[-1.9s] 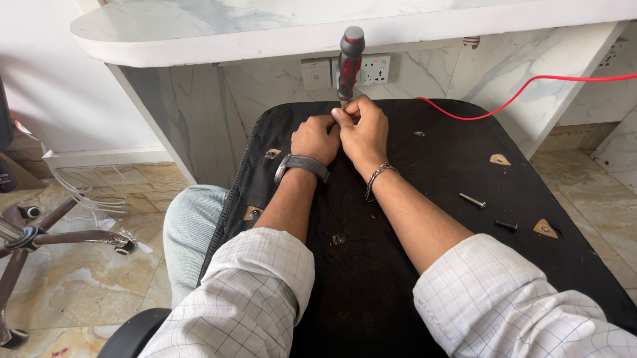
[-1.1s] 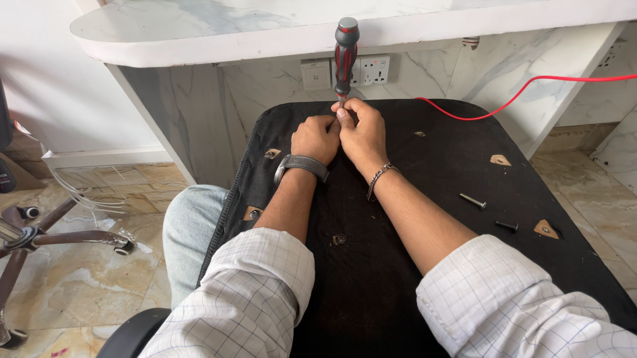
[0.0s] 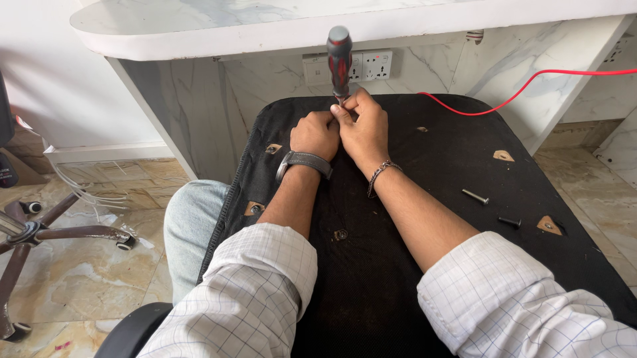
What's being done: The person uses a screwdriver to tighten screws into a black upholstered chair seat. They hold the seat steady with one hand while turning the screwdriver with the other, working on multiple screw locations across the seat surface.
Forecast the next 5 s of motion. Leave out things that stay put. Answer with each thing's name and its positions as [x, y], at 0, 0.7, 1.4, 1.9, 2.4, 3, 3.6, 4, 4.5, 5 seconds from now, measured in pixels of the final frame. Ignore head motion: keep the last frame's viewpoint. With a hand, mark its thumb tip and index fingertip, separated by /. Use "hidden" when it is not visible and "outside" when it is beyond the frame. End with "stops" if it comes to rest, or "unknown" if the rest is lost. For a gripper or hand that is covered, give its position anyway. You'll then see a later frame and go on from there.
red and gray screwdriver: [340, 76] [338, 74] [341, 69] [336, 73] [334, 77] [337, 76] [339, 76] [348, 75] [370, 72] [365, 77]
left hand: [337, 117]/[337, 127] [335, 116]/[336, 127] [338, 114]/[339, 125] [336, 117]/[337, 126] [336, 120]/[334, 124] [337, 117]/[336, 128] [337, 116]/[337, 127] [336, 118]/[339, 131] [346, 136]/[341, 124] [341, 130]/[339, 125]

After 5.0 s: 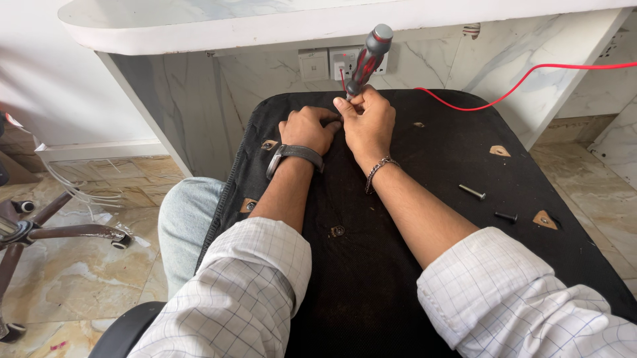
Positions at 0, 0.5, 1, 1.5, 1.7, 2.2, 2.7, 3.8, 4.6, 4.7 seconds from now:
red and gray screwdriver: [363, 72] [351, 108] [371, 65] [363, 67] [364, 66] [352, 66] [347, 66] [361, 68] [354, 62] [350, 61]
left hand: [339, 125]/[338, 121] [340, 124]/[335, 121] [340, 126]/[334, 120] [341, 125]/[336, 119] [339, 125]/[336, 121] [337, 124]/[335, 120] [338, 115]/[337, 113] [342, 111]/[339, 110] stops
right hand: [337, 98]/[347, 104] [344, 103]/[339, 99] [346, 92]/[347, 94] [342, 96]/[344, 98] [343, 95]/[345, 95] [336, 97]/[342, 104] [336, 98]/[335, 91] [337, 94]/[349, 105] [342, 98]/[347, 101] [340, 96]/[340, 97]

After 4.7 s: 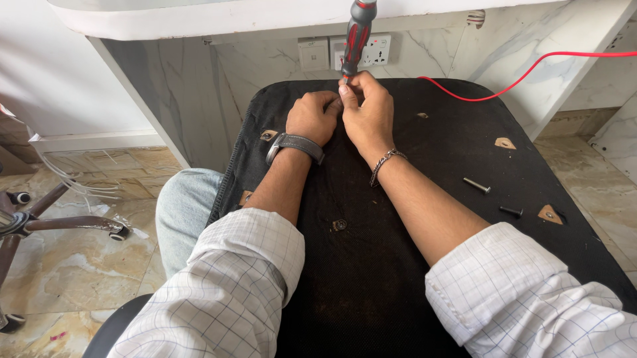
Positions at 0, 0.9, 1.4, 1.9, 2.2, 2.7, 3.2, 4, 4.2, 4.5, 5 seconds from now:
red and gray screwdriver: [353, 51] [361, 61] [343, 62] [341, 64] [339, 59] [345, 52] [358, 52] [353, 63] [346, 57] [362, 61] [352, 55]
left hand: [341, 101]/[342, 101] [342, 106]/[340, 106] [341, 105]/[341, 102] [336, 107]/[334, 112] [337, 103]/[337, 112] stops

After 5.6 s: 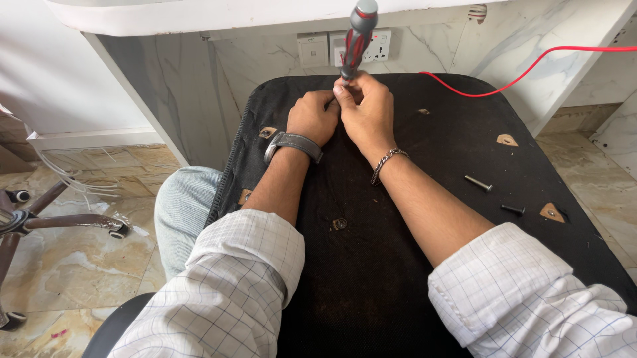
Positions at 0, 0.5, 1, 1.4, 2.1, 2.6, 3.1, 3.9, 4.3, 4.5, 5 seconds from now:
red and gray screwdriver: [353, 55] [361, 56] [349, 54] [344, 54] [355, 54] [361, 53] [360, 51] [370, 55] [367, 55] [361, 58] [371, 57]

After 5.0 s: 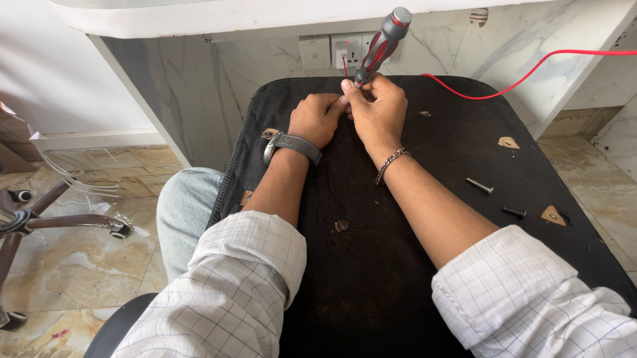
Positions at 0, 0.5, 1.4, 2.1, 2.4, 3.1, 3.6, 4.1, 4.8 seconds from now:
red and gray screwdriver: [374, 60] [367, 62] [358, 59] [351, 54] [356, 55] [359, 53] [346, 54] stops
right hand: [345, 82]/[350, 91] [340, 85]/[347, 91] [338, 86]/[340, 85] [340, 86]/[338, 83] [342, 86]/[346, 91] [340, 85]/[350, 91] [339, 87]/[338, 89] [335, 86]/[344, 90] [335, 88]/[345, 90]

